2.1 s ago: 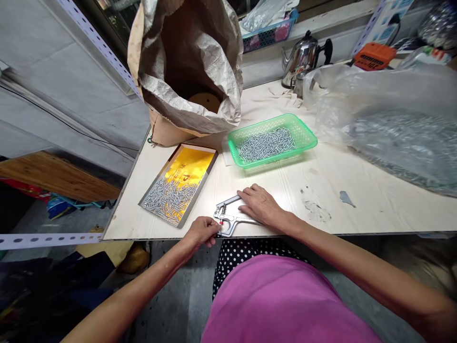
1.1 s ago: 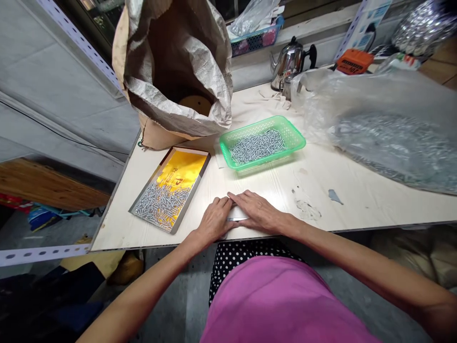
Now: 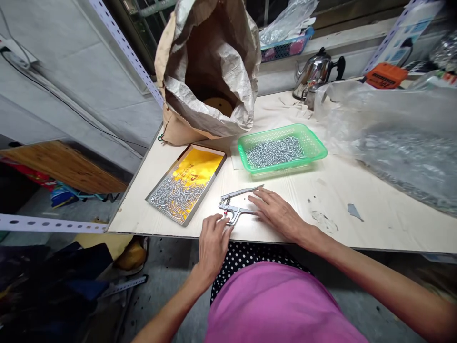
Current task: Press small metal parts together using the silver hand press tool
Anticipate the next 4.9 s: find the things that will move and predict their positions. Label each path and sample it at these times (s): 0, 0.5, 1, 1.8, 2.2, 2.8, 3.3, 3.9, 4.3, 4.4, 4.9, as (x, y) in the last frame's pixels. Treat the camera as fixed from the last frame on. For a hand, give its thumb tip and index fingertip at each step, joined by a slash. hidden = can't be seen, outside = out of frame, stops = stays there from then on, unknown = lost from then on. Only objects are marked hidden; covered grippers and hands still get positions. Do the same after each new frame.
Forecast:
silver hand press tool: (235, 211) (232, 200) (232, 213) (237, 211) (239, 210) (241, 210) (241, 210) (243, 216) (245, 220) stops
small metal pin: hidden hidden hidden hidden (226, 217) (227, 217) (227, 219) (230, 227) (234, 229) stops
left hand: (231, 227)/(232, 218) (227, 240)/(231, 226) (205, 219)/(211, 212) (195, 184)/(197, 186) (226, 212)/(224, 217) (229, 214)/(225, 221) (229, 218)/(226, 224) (235, 227)/(229, 231) (236, 229)/(232, 232) stops
right hand: (255, 211)/(247, 199) (223, 220)/(226, 222) (244, 160)/(235, 155) (254, 212)/(250, 212) (255, 212)/(253, 213) (256, 212)/(253, 212) (256, 211)/(253, 213) (251, 201)/(247, 200) (253, 195)/(252, 198) (256, 197)/(255, 199) (261, 198)/(259, 200)

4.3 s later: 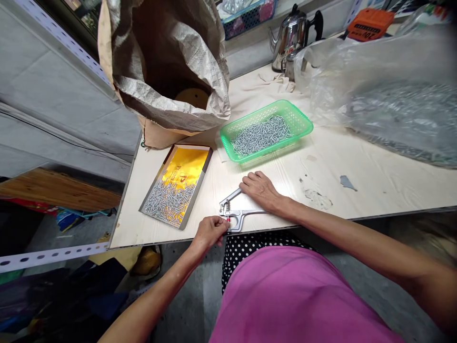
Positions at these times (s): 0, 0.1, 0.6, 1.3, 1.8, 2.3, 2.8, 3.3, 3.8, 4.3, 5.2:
silver hand press tool: (238, 213) (239, 213) (241, 214) (242, 214) (241, 214) (243, 209) (241, 198) (224, 210) (224, 200) (221, 199) (228, 208)
left hand: (232, 223)/(228, 228) (232, 224)/(229, 228) (233, 224)/(229, 227) (233, 222)/(229, 226) (231, 222)/(228, 227) (246, 213)/(244, 193) (242, 202)/(239, 196) (259, 224)/(257, 211) (245, 223)/(254, 212) (247, 222)/(259, 217) (211, 212)/(215, 214)
right hand: (243, 187)/(243, 189) (247, 188)/(247, 189) (252, 188)/(251, 190) (253, 221)/(247, 189) (256, 215)/(247, 193) (251, 212)/(242, 191) (246, 198)/(247, 194) (246, 181)/(248, 182) (218, 220)/(221, 221) (217, 218)/(214, 225) (245, 213)/(243, 210)

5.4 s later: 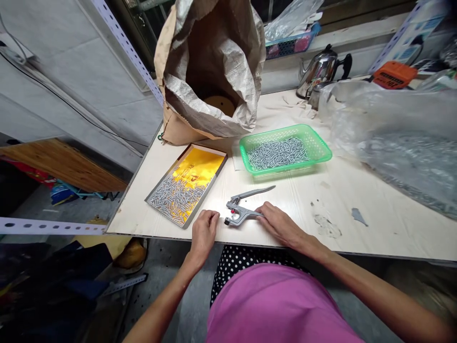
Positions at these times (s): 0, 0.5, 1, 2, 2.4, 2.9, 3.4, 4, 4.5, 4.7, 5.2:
silver hand press tool: (243, 212) (262, 220) (247, 221) (239, 215) (239, 213) (239, 213) (240, 213) (240, 214) (242, 220) stops
small metal pin: hidden hidden hidden hidden (224, 214) (230, 221) (229, 221) (230, 223) (232, 230) stops
left hand: (219, 215)/(221, 217) (230, 200)/(234, 201) (186, 169)/(188, 171) (191, 185)/(192, 188) (222, 211)/(219, 215) (235, 218)/(227, 225) (234, 218)/(226, 225) (234, 222)/(226, 227) (236, 228)/(229, 234) (236, 231)/(226, 238) (240, 232)/(229, 237)
right hand: (259, 217)/(255, 217) (279, 226)/(273, 226) (264, 224)/(261, 224) (253, 218)/(252, 218) (254, 214)/(251, 214) (254, 214)/(252, 213) (253, 214)/(253, 213) (255, 213)/(254, 213) (259, 218)/(254, 217) (260, 221)/(255, 219) (255, 226)/(242, 194)

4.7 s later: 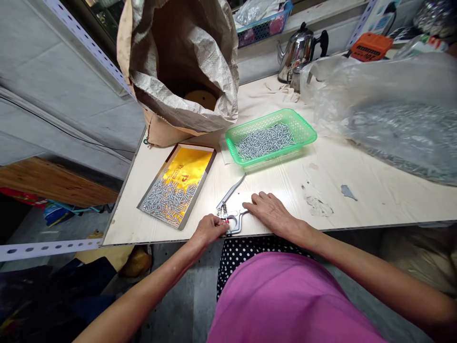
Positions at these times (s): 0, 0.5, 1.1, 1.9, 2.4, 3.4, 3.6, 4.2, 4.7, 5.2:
silver hand press tool: (236, 213) (237, 215) (236, 215) (248, 213) (245, 205) (225, 203) (225, 203) (226, 210) (220, 210) (229, 206)
left hand: (231, 225)/(222, 233) (234, 225)/(225, 232) (227, 222)/(224, 228) (249, 217)/(248, 195) (246, 208)/(243, 204) (266, 227)/(260, 202) (267, 229)/(258, 201) (265, 232)/(261, 209) (171, 185)/(174, 189) (172, 186)/(174, 188)
right hand: (254, 211)/(249, 210) (250, 217)/(233, 187) (245, 214)/(245, 199) (259, 217)/(253, 197) (253, 203)/(254, 203) (224, 215)/(222, 219) (224, 213)/(220, 218) (187, 201)/(177, 205) (244, 168)/(241, 164) (250, 211)/(245, 206)

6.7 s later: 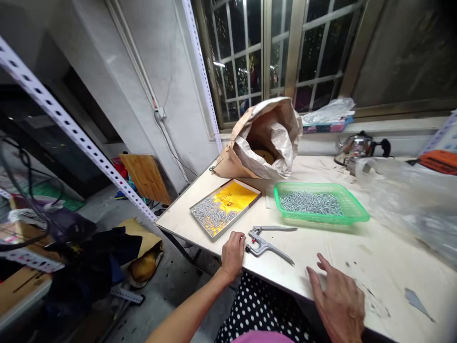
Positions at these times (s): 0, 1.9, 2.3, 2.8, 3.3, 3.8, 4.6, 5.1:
small metal pin: hidden hidden hidden (252, 238) (255, 243) (256, 246) (257, 248) (257, 251)
left hand: (242, 237)/(245, 237) (241, 239)/(243, 238) (242, 236)/(243, 235) (254, 233)/(252, 238) (258, 240)/(254, 245) (259, 243)/(254, 249) (263, 248)/(255, 252) (259, 251)/(256, 256)
right hand: (312, 272)/(320, 254) (313, 275)/(309, 265) (310, 269)/(306, 264) (275, 251)/(272, 242) (280, 247)/(274, 243) (282, 248)/(276, 244) (284, 248)/(280, 248) (283, 250)/(282, 251)

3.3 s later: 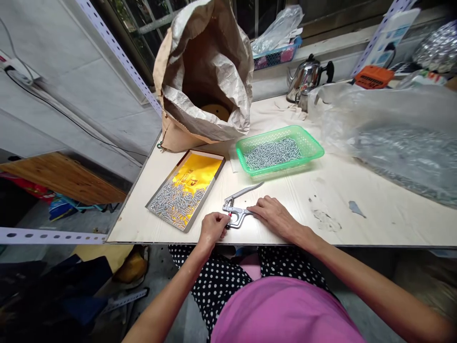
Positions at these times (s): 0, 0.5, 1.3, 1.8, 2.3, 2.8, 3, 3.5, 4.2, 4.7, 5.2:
silver hand press tool: (240, 212) (241, 213) (241, 216) (242, 217) (244, 222) (247, 223) (246, 222) (248, 224) stops
small metal pin: (229, 219) (231, 222) (232, 225) (233, 227) (236, 231) stops
left hand: (232, 215)/(229, 222) (233, 218)/(229, 227) (238, 222)/(231, 229) (235, 226)/(233, 232) (240, 229)/(236, 236) stops
right hand: (253, 213)/(248, 211) (256, 213)/(250, 211) (257, 213)/(254, 214) (257, 215)/(256, 215) (250, 197)/(244, 196) (252, 196)/(252, 197) (250, 194)/(250, 196) (255, 192)/(254, 195) (258, 195)/(257, 197) (260, 224)/(254, 196) (264, 224)/(256, 201)

